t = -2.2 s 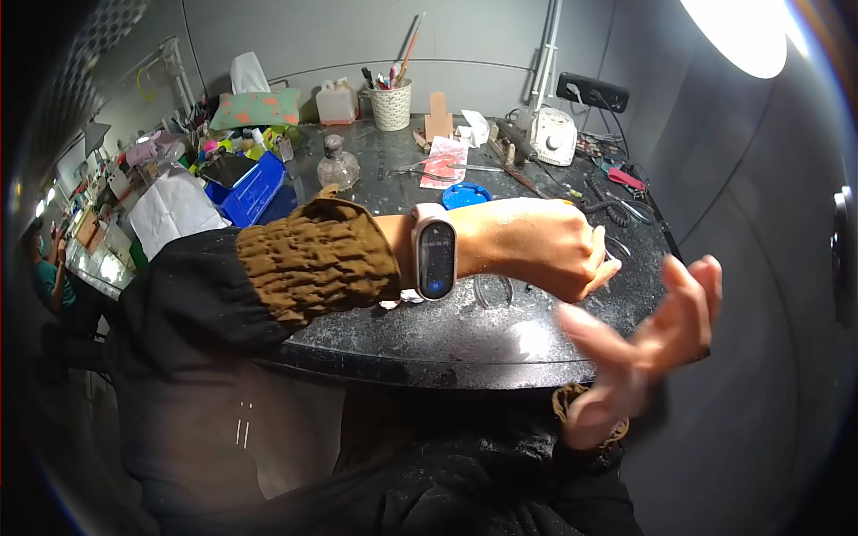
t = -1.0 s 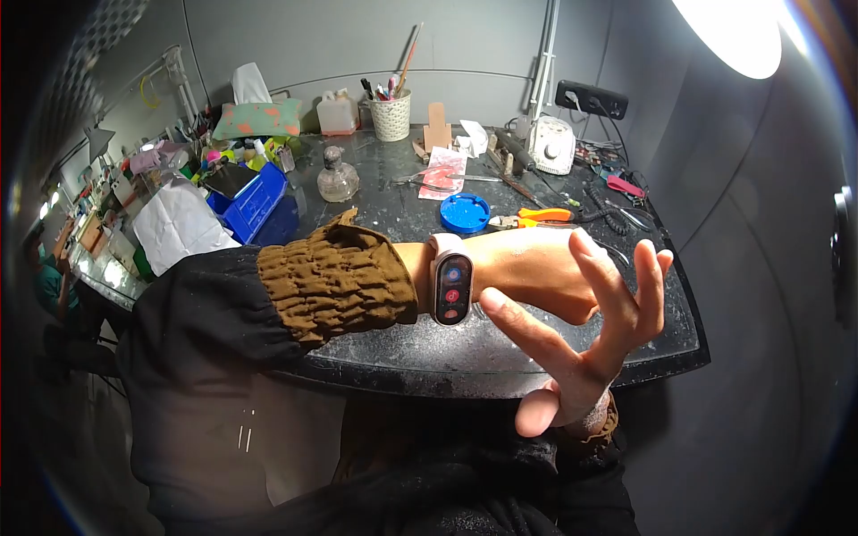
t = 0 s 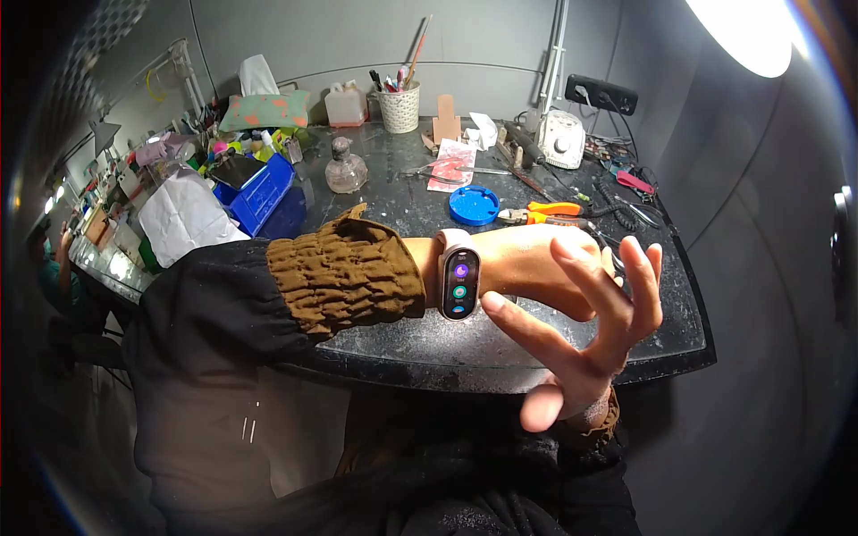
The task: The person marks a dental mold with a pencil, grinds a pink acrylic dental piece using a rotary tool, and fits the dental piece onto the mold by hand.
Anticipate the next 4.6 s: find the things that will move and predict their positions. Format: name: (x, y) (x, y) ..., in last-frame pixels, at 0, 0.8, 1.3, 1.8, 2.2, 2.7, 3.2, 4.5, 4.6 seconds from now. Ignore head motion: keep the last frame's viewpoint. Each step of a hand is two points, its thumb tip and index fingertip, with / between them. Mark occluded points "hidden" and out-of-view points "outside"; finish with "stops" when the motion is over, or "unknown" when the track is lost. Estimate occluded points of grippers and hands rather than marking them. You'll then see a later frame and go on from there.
blue dental mold with pink acrylic plate: hidden (554, 316) (519, 344) (507, 334) (511, 331) (514, 334) (513, 332) (511, 341) (510, 341)
left hand: (576, 284)/(578, 271) (552, 327)/(602, 259) (499, 367)/(507, 319) (490, 363)/(452, 295) (501, 356)/(460, 296) (503, 361)/(465, 301) (499, 362)/(474, 318) (505, 363)/(464, 318) (504, 362)/(462, 318)
right hand: (493, 448)/(491, 305) (565, 377)/(620, 298) (517, 368)/(568, 326) (507, 357)/(544, 337) (510, 353)/(545, 331) (515, 358)/(549, 335) (511, 345)/(548, 335) (506, 357)/(547, 343) (505, 357)/(545, 343)

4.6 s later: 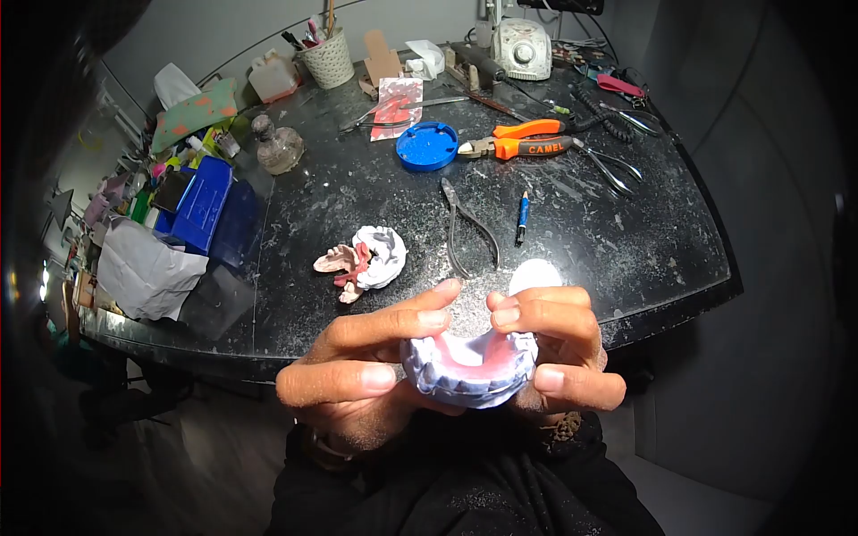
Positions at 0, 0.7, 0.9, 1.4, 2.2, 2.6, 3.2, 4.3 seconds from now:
blue dental mold with pink acrylic plate: (469, 366) (463, 365) (458, 363) (435, 354) (424, 361) (412, 349) (388, 341) (429, 423)
left hand: (466, 391)/(373, 364) (453, 397)/(356, 359) (442, 396)/(346, 336) (415, 413)/(410, 270) (342, 325)/(379, 265) (407, 370)/(375, 273) (335, 334)/(403, 293) (425, 455)/(375, 417)
right hand: (474, 372)/(521, 367) (468, 383)/(538, 361) (458, 381)/(569, 348) (455, 383)/(560, 370) (438, 358)/(467, 326) (426, 346)/(424, 336) (413, 376)/(418, 281) (432, 443)/(489, 399)

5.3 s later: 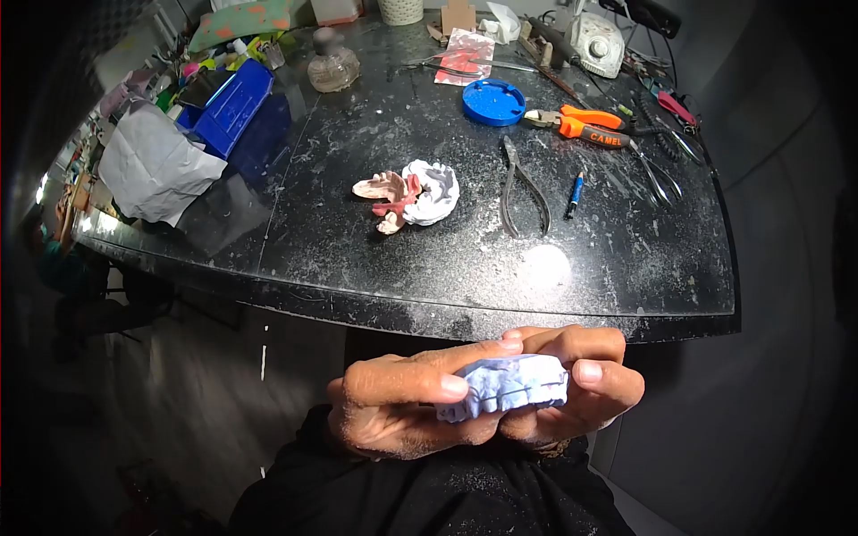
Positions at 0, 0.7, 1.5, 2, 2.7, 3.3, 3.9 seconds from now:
blue dental mold with pink acrylic plate: (501, 386) (499, 379) (497, 381) (501, 378) (506, 375) (523, 341) (487, 353)
left hand: (488, 416)/(463, 361) (490, 418)/(455, 369) (486, 428)/(453, 381) (489, 418)/(465, 365) (498, 417)/(469, 370) (458, 369)/(468, 298) (396, 396)/(485, 326)
right hand: (474, 413)/(571, 371) (480, 411)/(581, 362) (484, 419)/(595, 354) (483, 415)/(600, 351) (484, 413)/(603, 347) (515, 342)/(561, 298) (550, 369)/(539, 296)

